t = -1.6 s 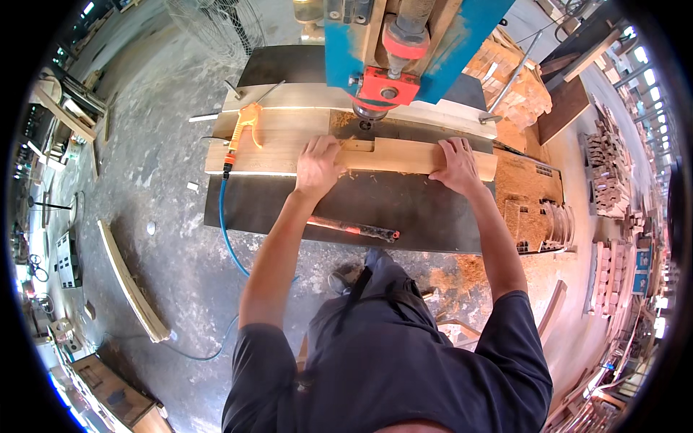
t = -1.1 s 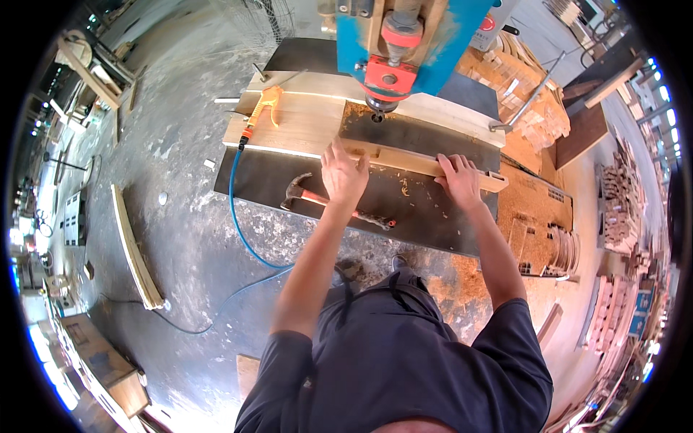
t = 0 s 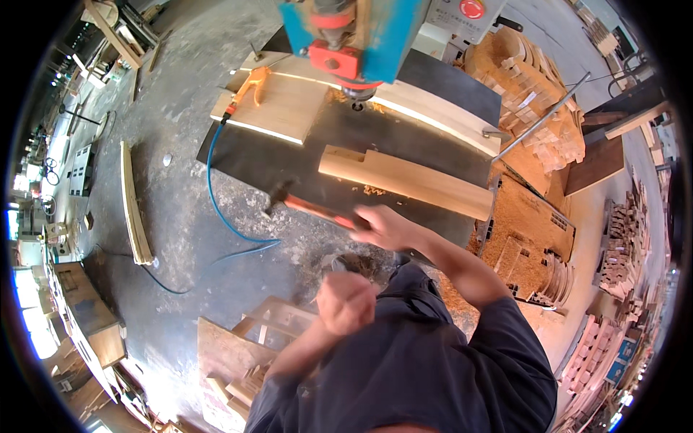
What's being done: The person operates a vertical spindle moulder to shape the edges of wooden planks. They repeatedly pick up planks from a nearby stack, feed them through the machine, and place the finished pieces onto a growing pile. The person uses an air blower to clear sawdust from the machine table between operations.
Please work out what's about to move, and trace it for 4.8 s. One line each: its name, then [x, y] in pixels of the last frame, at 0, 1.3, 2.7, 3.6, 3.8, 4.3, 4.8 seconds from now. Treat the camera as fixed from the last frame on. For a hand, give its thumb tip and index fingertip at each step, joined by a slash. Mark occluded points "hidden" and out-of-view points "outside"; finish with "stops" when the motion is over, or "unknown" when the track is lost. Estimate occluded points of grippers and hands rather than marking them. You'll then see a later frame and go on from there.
red-handled claw hammer: [314, 210] [506, 130] [473, 144] [471, 144] [471, 144] [506, 123] [331, 384]
left hand: [369, 288]/[373, 286] [466, 151]/[458, 116] [475, 144]/[469, 139] [471, 155]/[470, 148] [472, 152]/[468, 146] [512, 130]/[501, 133] [328, 378]/[326, 378]
right hand: [355, 235]/[360, 223] [517, 144]/[508, 129] [444, 159]/[429, 161] [431, 158]/[430, 160] [431, 152]/[432, 156] [481, 215]/[486, 221] [461, 221]/[456, 216]

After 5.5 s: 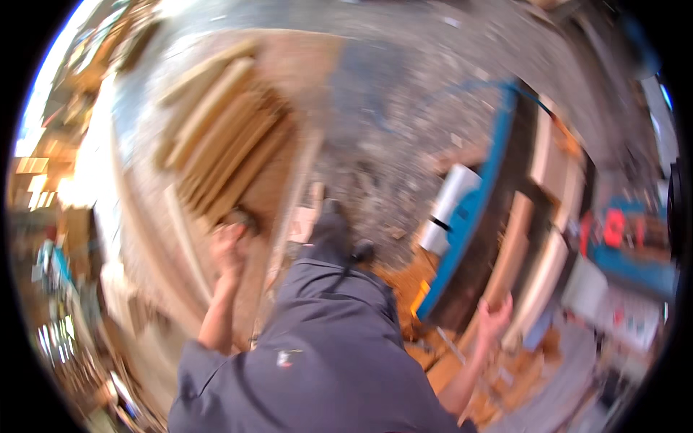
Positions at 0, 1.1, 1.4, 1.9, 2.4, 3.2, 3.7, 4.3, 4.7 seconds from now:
notched wooden plank: [504, 276] [201, 94] [194, 104] [194, 104] hidden hidden hidden hidden hidden
orange air blow gun with blue hose: [563, 135] [563, 135] [563, 135] [563, 135] [563, 135] [557, 133] [521, 91] [553, 118] [561, 114]
notched wooden plank: [225, 135] [225, 135] [225, 135] [216, 126] [340, 93] [500, 234] [489, 274] [479, 269] [497, 264]
left hand: [242, 236]/[238, 227] [212, 119]/[188, 98] [226, 153]/[223, 141] [216, 136]/[212, 130] [299, 85]/[289, 82] [550, 138]/[557, 119] [507, 84]/[516, 78] [541, 110]/[549, 107] [560, 123]/[565, 125]
right hand: [489, 302]/[509, 296] [381, 171]/[377, 153] [423, 157]/[426, 152] [373, 180]/[372, 175] [394, 168]/[411, 150] [421, 252]/[444, 277] [410, 271]/[425, 292] [415, 282]/[446, 307] [453, 286]/[483, 295]

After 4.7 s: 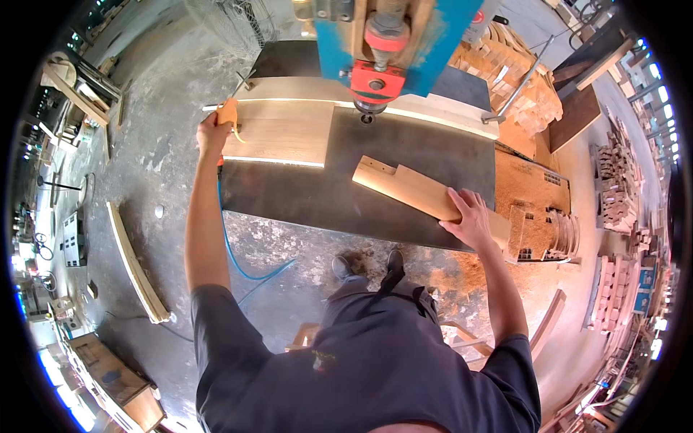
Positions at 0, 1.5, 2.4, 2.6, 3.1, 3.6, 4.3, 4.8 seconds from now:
orange air blow gun with blue hose: [226, 117] [248, 112] stops
notched wooden plank: [428, 197] [406, 141] [406, 137] [406, 134] [402, 130] [404, 128] [411, 130] [411, 174]
left hand: [239, 119]/[238, 109] [342, 147]/[342, 128] [344, 143]/[342, 125] [344, 140]/[343, 123] [345, 135]/[345, 119] [345, 133]/[342, 116] [351, 136]/[344, 116] [347, 186]/[342, 165]
right hand: [450, 224]/[456, 192] [423, 159]/[419, 138] [425, 157]/[420, 134] [426, 155]/[421, 132] [425, 150]/[421, 129] [424, 148]/[421, 127] [426, 146]/[425, 127] [430, 188]/[434, 162]

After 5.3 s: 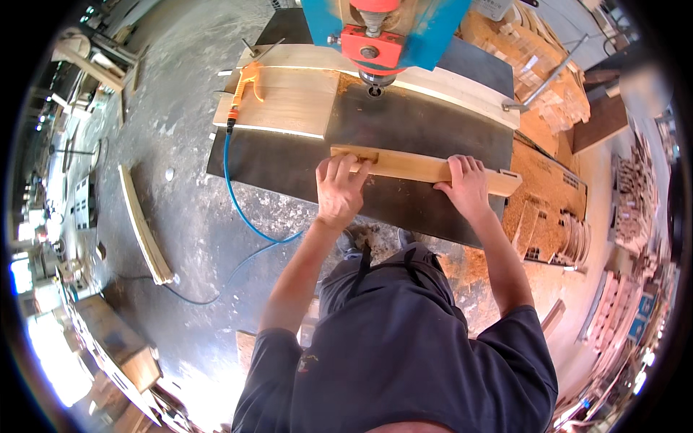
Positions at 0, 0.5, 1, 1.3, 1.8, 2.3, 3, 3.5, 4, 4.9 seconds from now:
orange air blow gun with blue hose: [247, 80] [247, 80] [247, 80] [247, 80] [247, 80] [247, 80] [247, 80] [249, 86] [230, 119] [224, 137]
notched wooden plank: [420, 168] [410, 186] [290, 318] [299, 396] [318, 415] [318, 415] [318, 415] [318, 415] hidden hidden
notched wooden plank: hidden hidden [343, 406] [343, 406] [343, 406] [304, 408] [399, 265] [426, 187] stops
left hand: [361, 178]/[366, 162] [347, 219]/[325, 208] [329, 304]/[303, 308] [296, 394]/[298, 390] [326, 395]/[328, 390] [316, 404]/[308, 405] [383, 238]/[367, 230] [268, 98]/[236, 100] [240, 141]/[220, 135] [236, 145]/[221, 146]
right hand: [439, 186]/[449, 160] [430, 202]/[424, 167] [315, 293]/[289, 285] [302, 340]/[296, 344] [319, 298]/[316, 299] [351, 315]/[341, 316] [444, 254]/[434, 227] [463, 209]/[476, 182] [457, 210]/[469, 183] [453, 206]/[465, 179]

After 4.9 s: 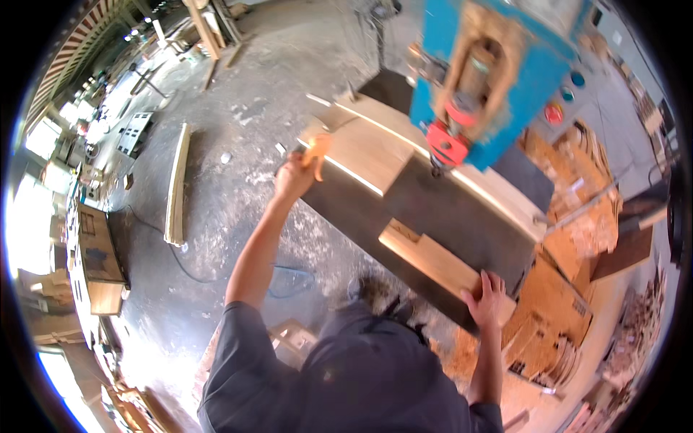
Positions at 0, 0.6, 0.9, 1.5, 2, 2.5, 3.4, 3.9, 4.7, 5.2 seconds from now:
orange air blow gun with blue hose: [315, 152] [361, 118] stops
notched wooden plank: [446, 268] [454, 270] [453, 252] [459, 223] [454, 212] [461, 216] [465, 207] [467, 203] stops
left hand: [320, 162]/[307, 157] [348, 115]/[339, 105] [357, 149]/[356, 138] [401, 202]/[407, 185] [406, 196]/[414, 177] [406, 192]/[412, 175] [412, 183]/[418, 167] [413, 181]/[419, 164] [412, 177]/[421, 160] [413, 176]/[417, 158]
right hand: [466, 293]/[485, 273] [462, 300]/[478, 277] [464, 281]/[477, 259] [469, 252]/[476, 231] [472, 245]/[480, 225] [474, 242]/[481, 223] [478, 233]/[485, 214] [480, 230]/[486, 211] [480, 227]/[486, 209] [480, 224]/[486, 207]

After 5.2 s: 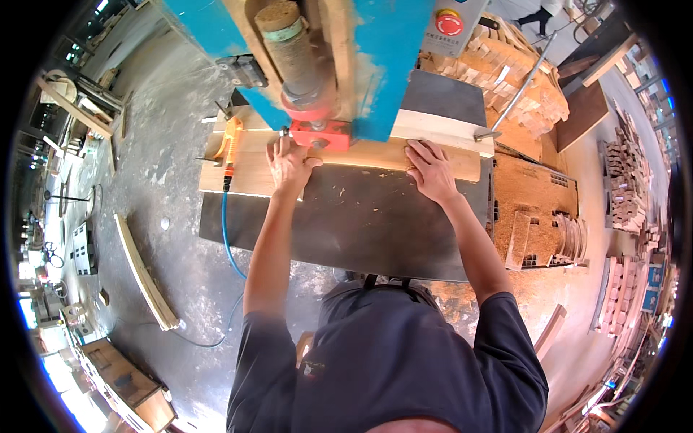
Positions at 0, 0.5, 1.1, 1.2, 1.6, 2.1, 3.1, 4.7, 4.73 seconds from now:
notched wooden plank: [388, 155] [391, 156] [396, 165] [400, 177] [415, 226] [419, 249] outside hidden hidden
notched wooden plank: hidden hidden hidden hidden hidden hidden [363, 410] [373, 274] [377, 272]
left hand: [318, 161]/[311, 143] [324, 162]/[317, 144] [331, 178]/[320, 156] [334, 193]/[321, 170] [350, 255]/[331, 240] [410, 283]/[403, 266] [352, 432]/[359, 428] [245, 242]/[226, 237] [237, 225]/[216, 219]
right hand: [412, 171]/[409, 151] [418, 170]/[414, 150] [426, 183]/[422, 162] [428, 196]/[426, 174] [450, 239]/[438, 209] [456, 263]/[435, 246] [338, 346]/[323, 345] [412, 295]/[392, 271] [418, 293]/[400, 267]

